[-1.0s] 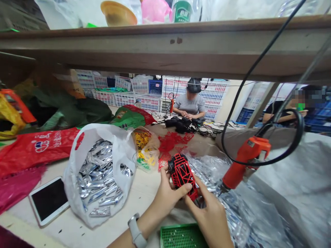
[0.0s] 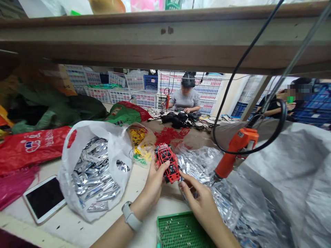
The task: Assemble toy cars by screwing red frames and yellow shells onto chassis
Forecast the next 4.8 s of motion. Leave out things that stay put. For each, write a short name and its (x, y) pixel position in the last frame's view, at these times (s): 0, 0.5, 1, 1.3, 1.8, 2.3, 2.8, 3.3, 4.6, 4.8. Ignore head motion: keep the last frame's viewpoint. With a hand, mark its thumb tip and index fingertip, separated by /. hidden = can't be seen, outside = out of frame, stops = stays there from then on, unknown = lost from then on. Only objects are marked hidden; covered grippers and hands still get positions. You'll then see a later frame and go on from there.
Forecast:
black toy car chassis: (167, 164) (173, 167) (175, 168) (173, 169) (158, 181) (154, 183) (153, 186) (154, 186) (154, 182) (154, 182)
red lattice car frame: (168, 163) (173, 165) (173, 166) (170, 166) (155, 177) (152, 178) (151, 182) (152, 181) (153, 178) (153, 178)
silver and blue side panel: hidden hidden hidden hidden hidden hidden hidden hidden (155, 163) (177, 178)
left hand: (170, 160)/(163, 154) (178, 167)/(167, 156) (177, 169)/(168, 155) (175, 174)/(168, 163) (160, 181)/(155, 172) (158, 180)/(139, 162) (155, 182)/(140, 167) (156, 202)/(160, 175) (151, 160)/(150, 162) (180, 180)/(178, 178)
right hand: (183, 183)/(176, 174) (181, 180)/(179, 170) (182, 181)/(178, 176) (179, 184)/(176, 177) (187, 179)/(179, 175) (190, 182)/(179, 180) (186, 188)/(178, 185) (180, 189)/(172, 186) (181, 187)/(174, 180) (183, 184)/(176, 176)

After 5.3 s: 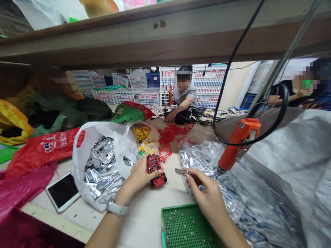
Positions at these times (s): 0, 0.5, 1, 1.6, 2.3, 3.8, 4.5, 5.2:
black toy car chassis: (156, 172) (173, 171) (175, 169) (174, 175) (164, 161) (174, 171) (169, 172) (171, 172)
red lattice car frame: (155, 169) (170, 171) (169, 171) (167, 173) (163, 159) (174, 164) stops
silver and blue side panel: (182, 172) (187, 168) (182, 171) (190, 170) (182, 176) (184, 168) (176, 175) (179, 169)
left hand: (161, 169)/(151, 153) (176, 177)/(162, 148) (178, 181)/(160, 151) (165, 174)/(165, 154) (158, 155)/(158, 154) (167, 162)/(172, 162) (171, 167)/(166, 157) (175, 172)/(170, 160)
right hand: (188, 174)/(182, 172) (192, 175)/(187, 169) (187, 184)/(184, 176) (196, 180)/(194, 168) (187, 182)/(182, 171) (191, 175)/(186, 167) (185, 183)/(178, 173) (188, 180)/(183, 173)

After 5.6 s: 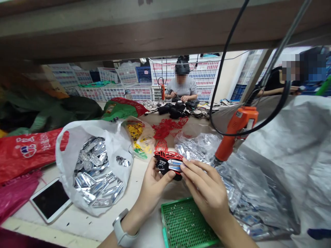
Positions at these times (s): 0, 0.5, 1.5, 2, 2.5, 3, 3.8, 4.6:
black toy car chassis: (168, 168) (166, 166) (166, 166) (174, 175) (174, 176) (173, 177) (175, 175) (176, 179)
red lattice car frame: (169, 157) (169, 155) (168, 155) (178, 165) (177, 166) (176, 166) (175, 165) (177, 171)
silver and blue side panel: (175, 166) (175, 164) (169, 166) (174, 171) (177, 171) (178, 174) (189, 163) (191, 166)
left hand: (175, 169)/(167, 155) (174, 167)/(167, 154) (169, 164)/(163, 155) (174, 168)/(169, 162) (168, 165)/(165, 169) (179, 180)/(157, 149) (178, 175)/(158, 152) (182, 192)/(164, 156)
right hand: (187, 175)/(181, 167) (186, 176)/(178, 166) (186, 178)/(175, 169) (179, 171)/(177, 160) (181, 173)/(176, 162) (184, 175)/(178, 161) (193, 165)/(191, 164) (195, 169)/(192, 167)

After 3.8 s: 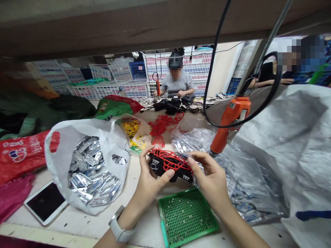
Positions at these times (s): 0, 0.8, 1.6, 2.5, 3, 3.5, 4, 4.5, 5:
black toy car chassis: (171, 169) (172, 173) (172, 176) (165, 173) (170, 172) (176, 172) (170, 169) (168, 168) (179, 181)
red lattice car frame: (171, 160) (173, 166) (175, 168) (172, 170) (175, 167) (179, 164) (169, 158) (168, 159) (177, 170)
silver and blue side panel: (185, 158) (186, 160) (190, 155) (181, 163) (187, 160) (198, 153) (176, 166) (172, 163) (185, 177)
left hand: (173, 169)/(153, 149) (178, 186)/(159, 152) (183, 203)/(161, 155) (175, 190)/(154, 156) unknown
right hand: (188, 159)/(187, 158) (190, 163)/(187, 161) (193, 159)/(191, 158) (189, 164)/(182, 166) (193, 165)/(184, 163) (202, 157)/(197, 152) (185, 165)/(175, 159) (180, 171)/(171, 158) (184, 181)/(180, 153)

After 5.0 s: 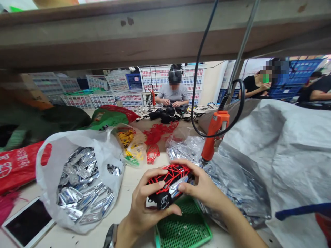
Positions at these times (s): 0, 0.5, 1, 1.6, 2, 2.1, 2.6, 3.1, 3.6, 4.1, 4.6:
black toy car chassis: (172, 189) (171, 184) (164, 187) (163, 189) (161, 186) (154, 191) (136, 221) (141, 224) (142, 221) (143, 216) (144, 215)
red lattice car frame: (170, 178) (171, 174) (163, 185) (163, 187) (159, 182) (149, 186) (127, 210) (133, 212) (134, 210) stops
silver and blue side panel: (177, 186) (174, 181) (169, 199) (165, 198) (162, 192) (155, 193) (134, 211) (139, 214) (141, 212) (141, 207) (143, 209)
orange electric screwdriver: (215, 136) (215, 136) (215, 136) (215, 136) (215, 136) (215, 136) (221, 147) (234, 186) (231, 185) (238, 190) (193, 187)
left hand: (180, 218)/(165, 186) (168, 184)/(163, 169) (162, 197)/(161, 168) (160, 203)/(163, 178) (162, 201)/(154, 187) (156, 199)/(147, 180) (138, 209)/(130, 188) (141, 209)/(135, 190) (144, 208)/(136, 190) (142, 205)/(134, 188) (143, 208)/(135, 189)
right hand: (177, 190)/(173, 161) (173, 179)/(175, 167) (164, 197)/(165, 177) (162, 203)/(163, 177) (177, 183)/(179, 161) (210, 162)/(211, 152) (207, 169)/(204, 161) (206, 198)/(205, 190) (206, 200)/(204, 192) (209, 198)/(209, 184) (165, 194)/(170, 181)

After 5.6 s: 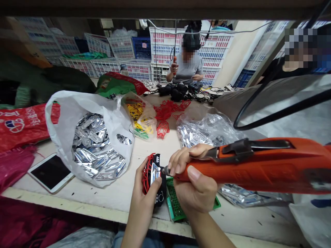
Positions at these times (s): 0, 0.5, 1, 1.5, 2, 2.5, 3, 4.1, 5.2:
black toy car chassis: (157, 180) (158, 179) (157, 180) (157, 181) (156, 182) (156, 182) (155, 183) (154, 182) (151, 183)
red lattice car frame: (148, 174) (149, 173) (148, 174) (148, 176) (146, 176) (146, 176) (146, 176) (144, 176) (140, 174)
silver and blue side panel: (156, 174) (156, 173) (156, 174) (156, 175) (153, 175) (153, 175) (152, 175) (152, 176) (149, 179)
orange electric screwdriver: (251, 166) (253, 168) (250, 161) (247, 152) (238, 160) (236, 159) (230, 157) (297, 166) (303, 198)
left hand: (158, 173)/(149, 157) (157, 172)/(149, 157) (157, 173)/(148, 159) (156, 174)/(149, 159) (154, 176)/(148, 160) (153, 176)/(147, 161) (153, 176)/(148, 162) (157, 175)/(141, 158) (142, 169)/(138, 157)
right hand: (186, 165)/(194, 157) (184, 165)/(193, 157) (182, 164)/(188, 155) (195, 159)/(198, 145) (198, 169)/(200, 152) (199, 170)/(200, 151) (187, 167)/(192, 152) (241, 176)/(239, 163) (296, 197)/(286, 171)

